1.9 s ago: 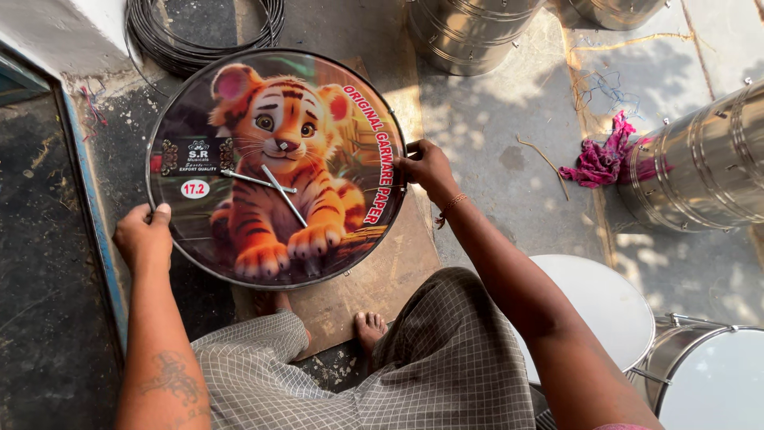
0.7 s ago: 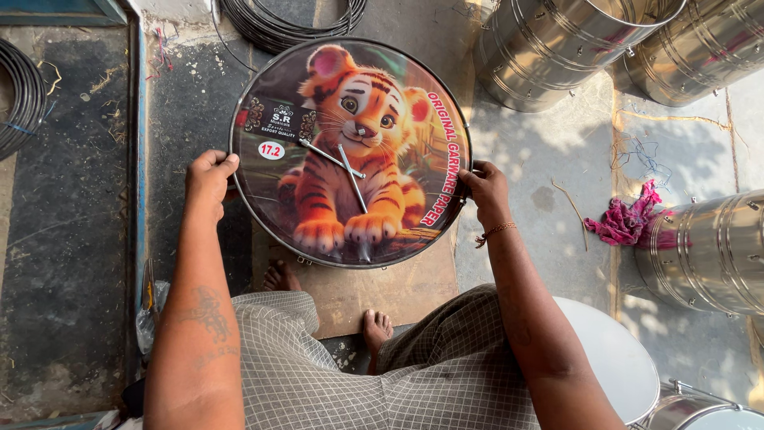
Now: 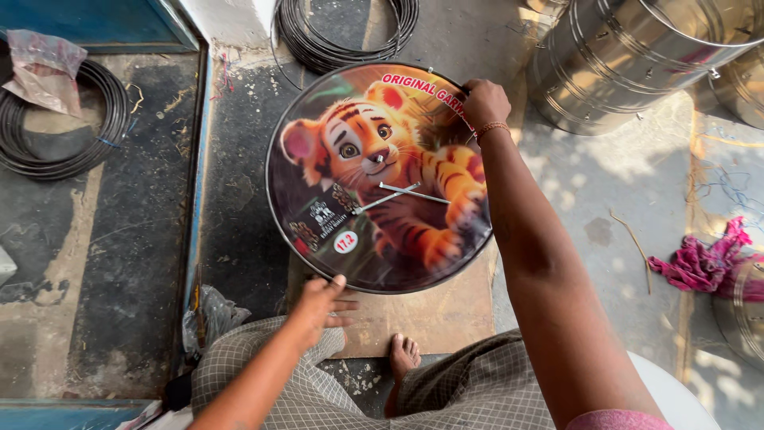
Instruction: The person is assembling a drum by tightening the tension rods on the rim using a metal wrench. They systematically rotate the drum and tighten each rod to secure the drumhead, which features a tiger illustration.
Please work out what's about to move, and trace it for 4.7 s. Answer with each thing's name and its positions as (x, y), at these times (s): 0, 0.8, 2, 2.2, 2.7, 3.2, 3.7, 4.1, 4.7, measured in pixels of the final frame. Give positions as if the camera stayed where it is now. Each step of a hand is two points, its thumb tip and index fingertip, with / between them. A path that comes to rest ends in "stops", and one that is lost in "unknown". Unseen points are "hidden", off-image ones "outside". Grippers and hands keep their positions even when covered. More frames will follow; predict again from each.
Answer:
steel drum with tiger drumhead: (382, 178) (372, 185) (372, 189) (372, 191) (376, 187) stops
metal tension rod: (415, 193) (398, 185) (501, 256) (503, 260) (487, 291) (475, 274) (467, 287) (465, 288) (475, 291)
left hand: (343, 275)/(348, 285) (458, 274)/(471, 277) (438, 293)/(431, 286) (437, 293)/(441, 286) stops
right hand: (468, 98)/(464, 89) (403, 160)/(387, 158) (468, 243)/(473, 250) (467, 246)/(473, 251) (474, 271)/(468, 268) (464, 272)/(465, 267) (447, 288)/(460, 279) (446, 288)/(458, 280) (457, 284)/(464, 277)

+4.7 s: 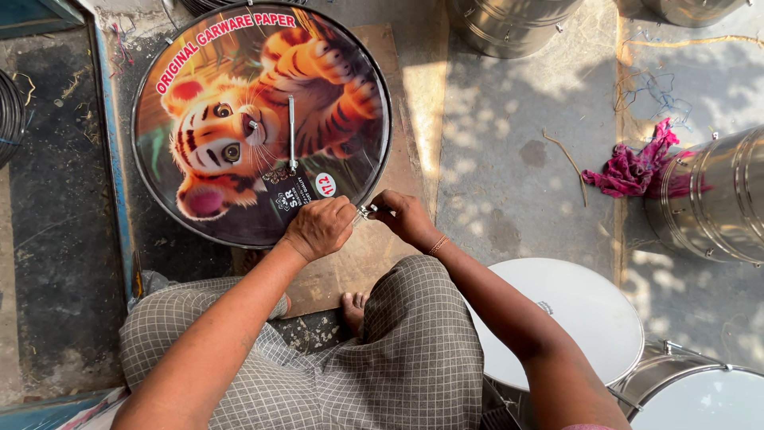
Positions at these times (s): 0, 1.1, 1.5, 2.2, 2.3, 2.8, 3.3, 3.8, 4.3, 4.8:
steel drum with tiger drumhead: (260, 125) (259, 119) (260, 125) (258, 126) (257, 124) (254, 126) (258, 123) (252, 116) (261, 111) (274, 107)
metal tension rod: (371, 210) (362, 221) (366, 213) (362, 211) (361, 209) hidden hidden hidden (372, 185) (372, 185)
small metal nut: (252, 124) (252, 124) (252, 124) (252, 124) (252, 124) (252, 124) (249, 119) (321, 165) (371, 198) hidden
left hand: (348, 220)/(347, 212) (344, 227)/(345, 221) (345, 226)/(347, 218) (343, 226)/(347, 214) (343, 226)/(349, 211) (345, 224)/(357, 203) (348, 226)/(352, 209) (355, 199)/(363, 181) (367, 190)/(373, 166) (369, 188)/(376, 162)
right hand: (372, 215)/(377, 207) (363, 231)/(369, 223) (365, 225)/(371, 217) (361, 218)/(367, 213) (361, 216)/(367, 211) (368, 218)/(375, 210) (265, 144)/(258, 131) (359, 145)/(357, 135) (372, 200)/(378, 183) (369, 194)/(378, 174)

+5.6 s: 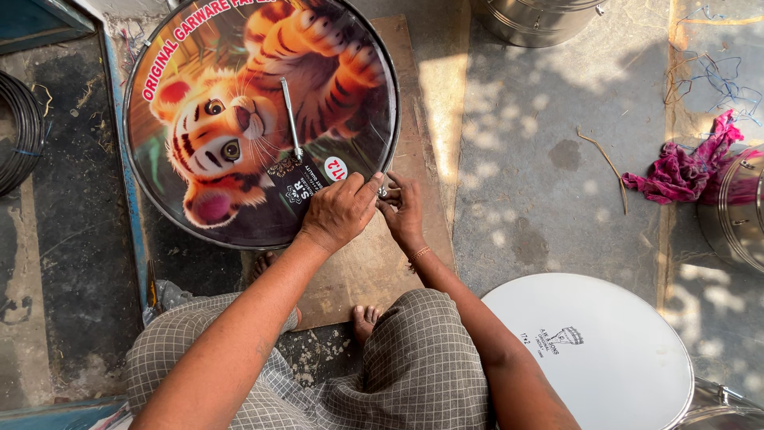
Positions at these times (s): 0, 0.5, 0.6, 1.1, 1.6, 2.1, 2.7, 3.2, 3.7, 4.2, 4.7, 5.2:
steel drum with tiger drumhead: (261, 118) (258, 118) (259, 118) (258, 121) (263, 118) (268, 115) (270, 118) (268, 117) (268, 115) (264, 118) (249, 134) (249, 134)
left hand: (371, 200)/(379, 169) (370, 198)/(379, 167) (369, 199)/(378, 167) (369, 201)/(377, 170) (374, 200)/(378, 173) (431, 192)/(416, 175) (423, 199)/(405, 181) (422, 191)/(400, 179) (422, 189)/(400, 178) (420, 192)/(402, 179) (376, 184)/(368, 149) (253, 206)/(226, 198)
right hand: (379, 201)/(388, 173) (393, 192)/(398, 170) (384, 205)/(392, 177) (425, 171)/(442, 144) (396, 195)/(409, 174) (385, 194)/(393, 186) (383, 201)/(393, 193) (387, 196)/(394, 195) (387, 195)/(393, 187) (389, 194)/(392, 185) (398, 209)/(400, 192) (308, 150)/(321, 134)

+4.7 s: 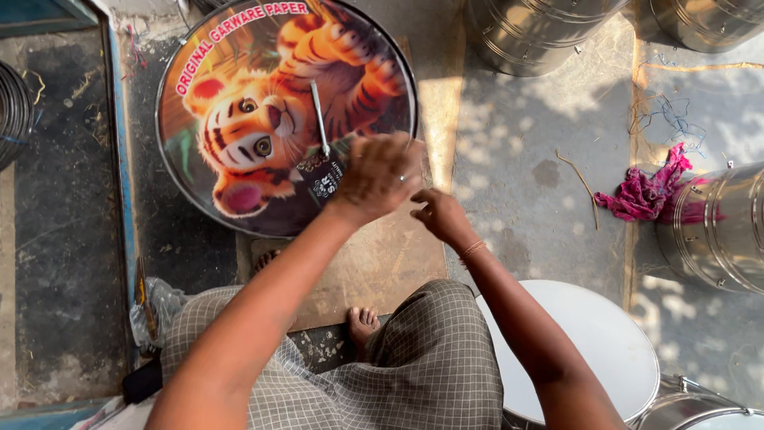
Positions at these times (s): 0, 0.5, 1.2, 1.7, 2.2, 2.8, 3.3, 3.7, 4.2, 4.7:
steel drum with tiger drumhead: (288, 116) (288, 116) (288, 116) (288, 116) (288, 116) (288, 116) (288, 116) (300, 123) (274, 128) (283, 118)
metal tension rod: (320, 117) (342, 118) (303, 207) (289, 195) (296, 200) (303, 202) (341, 212) (432, 157) (439, 200) (414, 182)
left hand: (407, 183)/(408, 148) (286, 195)/(260, 186) (311, 209)/(305, 209) (297, 195)/(296, 200) (309, 203)/(305, 204) (309, 211)/(304, 206) (344, 221)/(330, 216) (253, 199)/(209, 192) (165, 150)/(143, 128) (241, 139)/(219, 108)
right hand: (412, 212)/(415, 197) (336, 150)/(350, 136) (306, 260)/(322, 236) (311, 247)/(312, 215) (308, 250)/(316, 233) (317, 243)/(330, 228) (339, 202)/(342, 202) (424, 141)/(431, 149) (429, 195)/(436, 196) (410, 185)/(415, 179)

